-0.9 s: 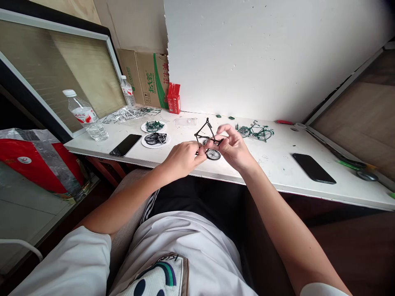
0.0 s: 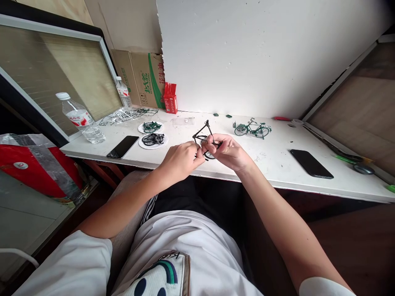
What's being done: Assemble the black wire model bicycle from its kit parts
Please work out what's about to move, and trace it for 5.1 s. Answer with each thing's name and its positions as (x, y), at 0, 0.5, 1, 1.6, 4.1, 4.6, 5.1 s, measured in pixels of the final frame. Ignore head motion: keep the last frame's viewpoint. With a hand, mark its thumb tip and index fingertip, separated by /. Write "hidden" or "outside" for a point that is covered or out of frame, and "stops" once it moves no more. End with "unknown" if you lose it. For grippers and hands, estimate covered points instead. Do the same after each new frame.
black model bicycle frame: (203, 136) (201, 137) (166, 147) (168, 146) (172, 139) (182, 136) (179, 137)
left hand: (199, 152)/(197, 156) (197, 149)/(196, 156) (171, 149)/(176, 155) (171, 151)/(176, 156) (177, 144)/(181, 151) (186, 140)/(189, 147) (185, 141)/(190, 144)
right hand: (220, 143)/(208, 145) (216, 139)/(202, 135) (233, 131)/(226, 137) (230, 143)/(224, 138) (204, 141)/(205, 145) (199, 139)/(199, 142) (196, 144)/(195, 143)

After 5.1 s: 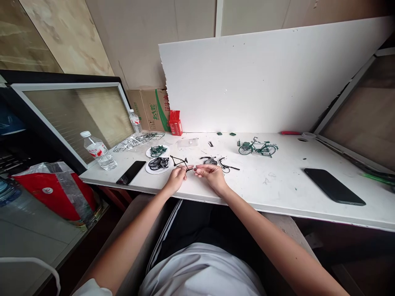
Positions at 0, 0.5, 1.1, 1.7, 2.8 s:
right hand: (196, 170)/(196, 168) (193, 170)/(191, 169) (193, 172)/(191, 170) (192, 172)/(191, 177) (191, 177)/(187, 175)

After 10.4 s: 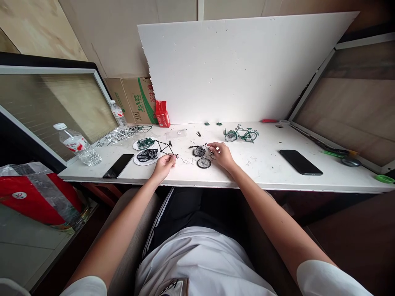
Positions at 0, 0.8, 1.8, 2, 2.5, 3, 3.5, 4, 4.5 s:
black model bicycle frame: (166, 149) (174, 159) (176, 156) stops
left hand: (177, 155)/(176, 159) (173, 161)/(166, 157) (186, 161)/(183, 163) (186, 161)/(183, 164) (186, 162)/(184, 164) (186, 161)/(183, 164) (185, 159)/(182, 162) stops
right hand: (211, 147)/(207, 146) (207, 148)/(203, 147) (214, 160)/(208, 160) (214, 163)/(209, 162) (211, 163)/(210, 161) (213, 155)/(210, 158) (200, 153)/(199, 156) (196, 155)/(196, 160) (194, 156)/(196, 160)

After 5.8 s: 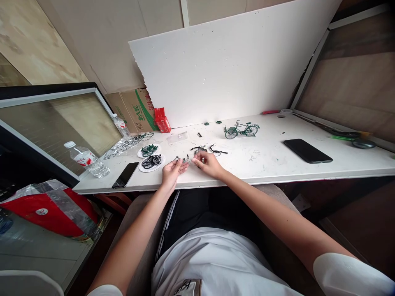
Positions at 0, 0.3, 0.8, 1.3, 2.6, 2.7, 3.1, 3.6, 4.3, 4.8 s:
small silver crank and pedal piece: (186, 161) (187, 162) (187, 163) (186, 163) (182, 198) (189, 200) (192, 201) (191, 214) (192, 175) (193, 174)
left hand: (183, 159)/(183, 162) (185, 159)/(184, 163) (182, 159)/(185, 162) (182, 159)/(186, 161) (180, 197)/(181, 199) (186, 201)/(188, 204) (188, 200)/(192, 204) (186, 211)/(191, 213) (190, 179)/(194, 178) (191, 173)/(196, 176)
right hand: (192, 160)/(193, 161) (191, 163)/(191, 165) (192, 160)/(193, 163) (193, 160)/(194, 164) (217, 182)/(216, 189) (216, 195)/(215, 203) (211, 201)/(211, 209) (209, 214)/(210, 224) (193, 177)/(193, 180) (195, 172)/(196, 178)

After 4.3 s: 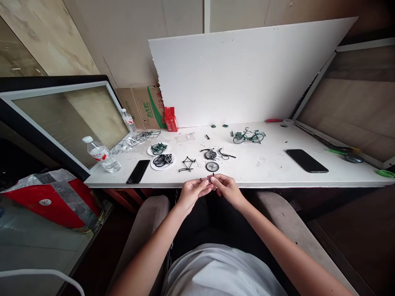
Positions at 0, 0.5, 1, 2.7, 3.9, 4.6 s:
small silver crank and pedal piece: (209, 178) (210, 176) (211, 172) (205, 169) (210, 166) (210, 167)
left hand: (209, 181)/(210, 180) (209, 176)/(211, 178) (212, 174)/(212, 178) (206, 169)/(206, 173) (209, 164)/(210, 169) (208, 164)/(209, 169)
right hand: (211, 180)/(209, 181) (212, 175)/(211, 180) (212, 170)/(214, 178) unknown

